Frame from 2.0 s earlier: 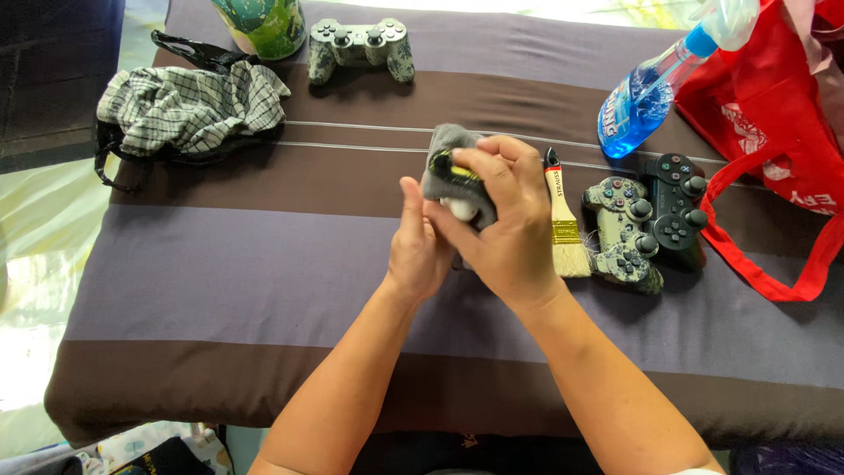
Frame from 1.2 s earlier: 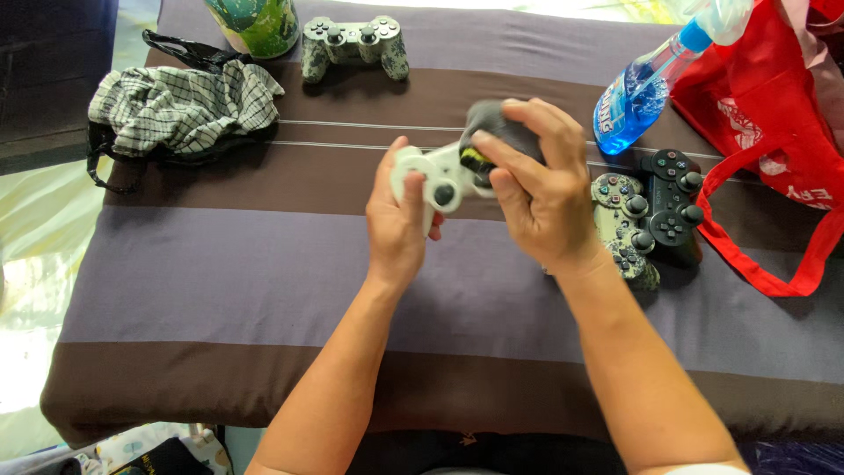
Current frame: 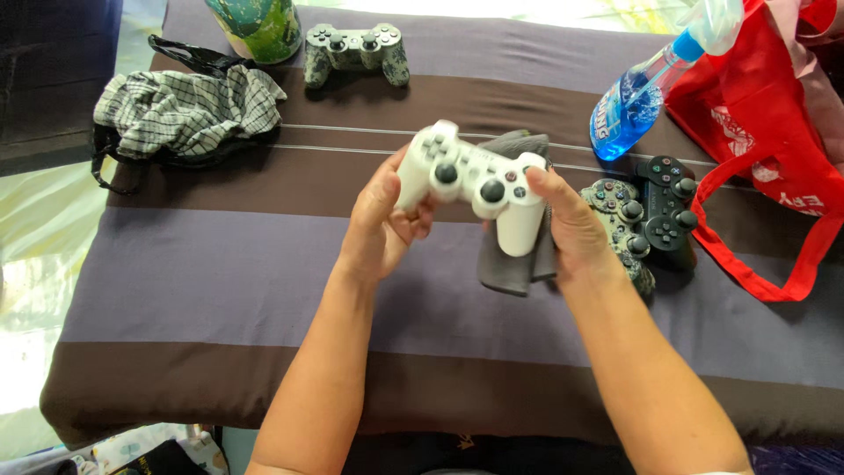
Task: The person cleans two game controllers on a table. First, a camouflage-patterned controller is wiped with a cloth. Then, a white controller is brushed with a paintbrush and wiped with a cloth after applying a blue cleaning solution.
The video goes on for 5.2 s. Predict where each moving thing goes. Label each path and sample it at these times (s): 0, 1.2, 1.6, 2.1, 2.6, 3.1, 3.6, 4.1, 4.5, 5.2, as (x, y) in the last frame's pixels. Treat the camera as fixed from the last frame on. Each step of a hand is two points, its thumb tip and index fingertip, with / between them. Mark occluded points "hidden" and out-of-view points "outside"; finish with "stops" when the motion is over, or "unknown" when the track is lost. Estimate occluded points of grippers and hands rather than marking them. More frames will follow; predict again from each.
white game controller: (475, 175) (463, 213) (460, 209) (482, 250) (449, 196) (439, 188) (433, 186) (425, 188) (432, 191) (411, 176)
gray cleaning cloth: (517, 248) (460, 134) (477, 145) (499, 171) (494, 164) (470, 183) (487, 209) (557, 176) (538, 200) (434, 202)
left hand: (396, 178)/(425, 151) (456, 207)/(469, 182) (448, 205)/(468, 185) (472, 247)/(493, 228) (428, 192)/(448, 171) (425, 183)/(438, 155) (416, 175)/(412, 132) (382, 167)/(410, 142) (404, 172)/(403, 135) (370, 174)/(392, 137)
right hand: (532, 168)/(499, 166) (465, 156)/(448, 128) (478, 179)/(457, 153) (465, 153)/(454, 162) (486, 172)/(492, 130) (474, 208)/(469, 165) (489, 196)/(484, 166) (590, 132)/(539, 120) (566, 138)/(516, 148) (448, 220)/(433, 188)

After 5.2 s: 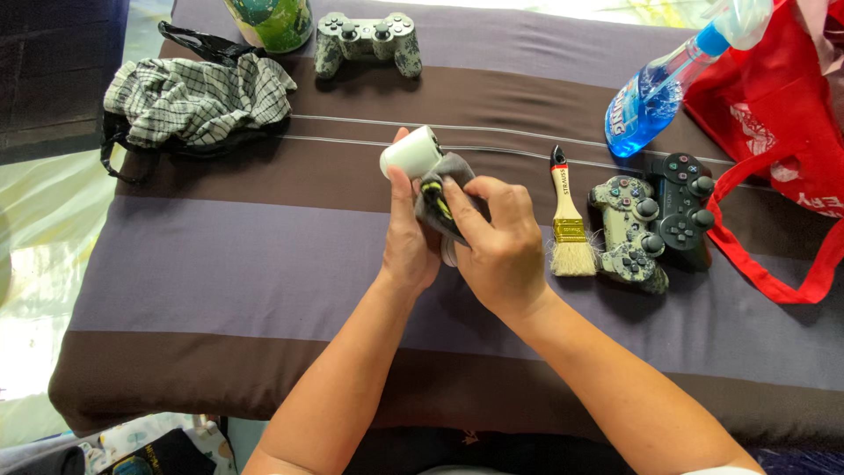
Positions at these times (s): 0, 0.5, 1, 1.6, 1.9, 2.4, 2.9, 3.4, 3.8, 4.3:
white game controller: (422, 172) (416, 176) (415, 185) (427, 196) (478, 257) (477, 276) (459, 249) (440, 249) stops
gray cleaning cloth: (446, 198) (439, 209) (432, 227) (532, 266) (515, 286) (522, 304) (549, 287) (483, 310) stops
left hand: (381, 169)/(403, 132) (382, 171)/(382, 127) (358, 175)/(372, 129) (397, 187)/(424, 156) (472, 261)/(482, 239) (448, 258)/(479, 252) (438, 253)/(459, 236) (436, 260)/(437, 248) (441, 258)/(431, 246) (441, 259)/(438, 247)
right hand: (460, 217)/(445, 184) (444, 232)/(429, 201) (445, 250)/(423, 224) (535, 271)/(542, 240) (534, 307)/(517, 270) (539, 324)/(515, 290) (556, 305)/(554, 268) (501, 333)/(480, 304) (508, 325)/(489, 289) (506, 320)/(485, 292)

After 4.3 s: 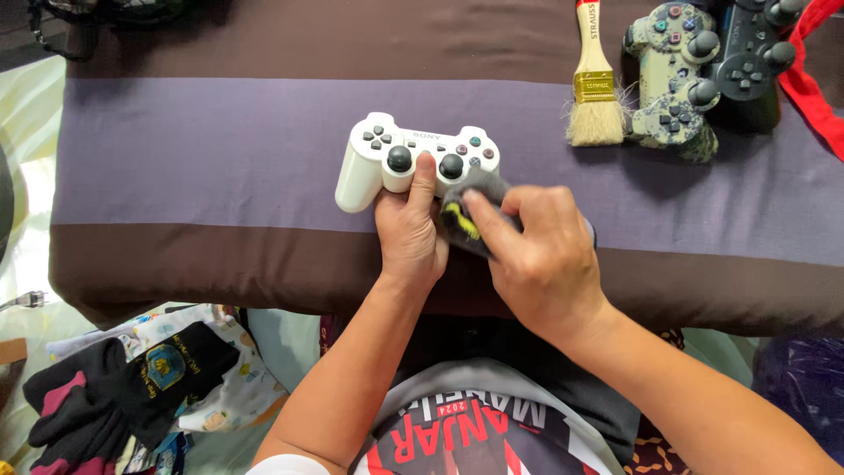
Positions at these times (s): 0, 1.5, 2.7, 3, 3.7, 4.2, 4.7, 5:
white game controller: (423, 149) (455, 204) (444, 177) (446, 201) (476, 229) (451, 168) (426, 172) (444, 168)
gray cleaning cloth: (475, 211) (481, 171) (460, 184) (486, 194) (500, 144) (499, 124) (473, 196) (473, 180)
left hand: (424, 159)/(422, 147) (425, 175)/(458, 171) (376, 179)/(461, 158) (391, 180)/(454, 161) (476, 242)/(488, 202) (438, 164)/(434, 120) (404, 150)/(420, 128) (410, 156)/(454, 141)
right hand: (498, 224)/(468, 191) (477, 211)/(466, 167) (445, 221)/(428, 207) (489, 219)/(480, 193) (455, 139)/(440, 125) (495, 161)/(499, 109) (476, 221)/(466, 179) (465, 220)/(467, 163)

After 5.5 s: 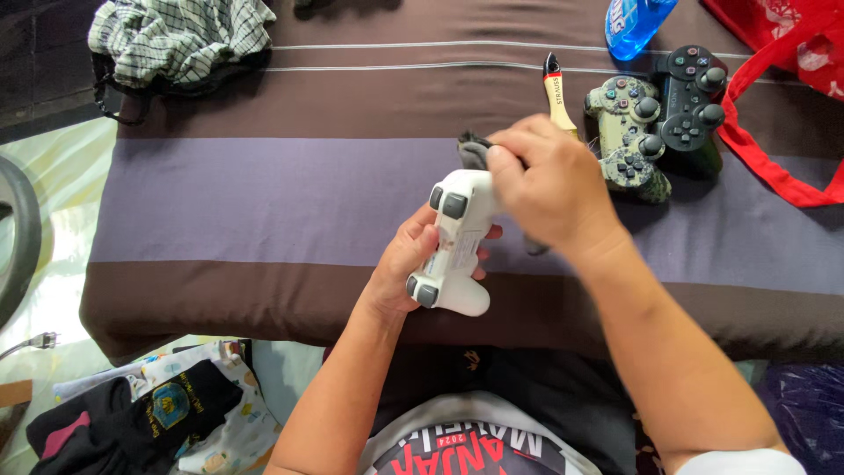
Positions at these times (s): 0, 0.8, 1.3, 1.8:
white game controller: (456, 243) (430, 181) (435, 215) (445, 191)
gray cleaning cloth: (485, 156) (444, 210) (479, 235) (507, 223)
left hand: (425, 224)/(473, 193) (430, 198)/(416, 159) (410, 202)/(435, 165) (396, 176)/(414, 160)
right hand: (496, 155)/(487, 147) (450, 239)/(438, 202) (475, 238)/(467, 206) (478, 250)/(496, 184)

